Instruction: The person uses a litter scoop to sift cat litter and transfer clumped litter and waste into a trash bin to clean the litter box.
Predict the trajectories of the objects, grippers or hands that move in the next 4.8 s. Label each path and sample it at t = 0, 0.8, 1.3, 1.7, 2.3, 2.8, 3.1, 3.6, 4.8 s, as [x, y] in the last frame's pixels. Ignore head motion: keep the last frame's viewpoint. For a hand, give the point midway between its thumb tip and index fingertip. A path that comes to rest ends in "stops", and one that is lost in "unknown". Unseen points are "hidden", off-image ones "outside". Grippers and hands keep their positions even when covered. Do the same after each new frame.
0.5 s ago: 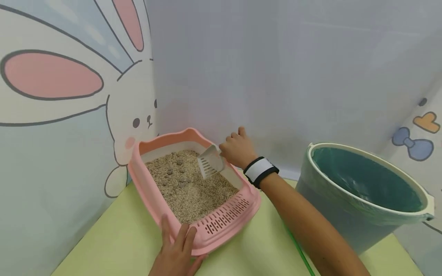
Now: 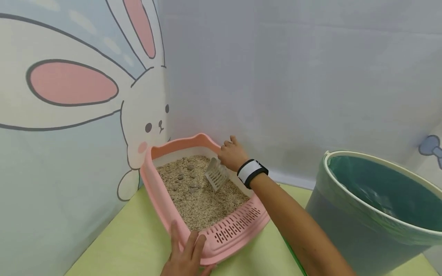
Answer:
white slotted litter scoop: [216, 174] [213, 176] [207, 178] [198, 181] [187, 187] [178, 190] [181, 181] [205, 169] [209, 172]
right hand: [227, 161] [224, 166] [219, 168] [211, 171] [199, 178] [193, 181] [200, 174] [228, 168] [233, 171]

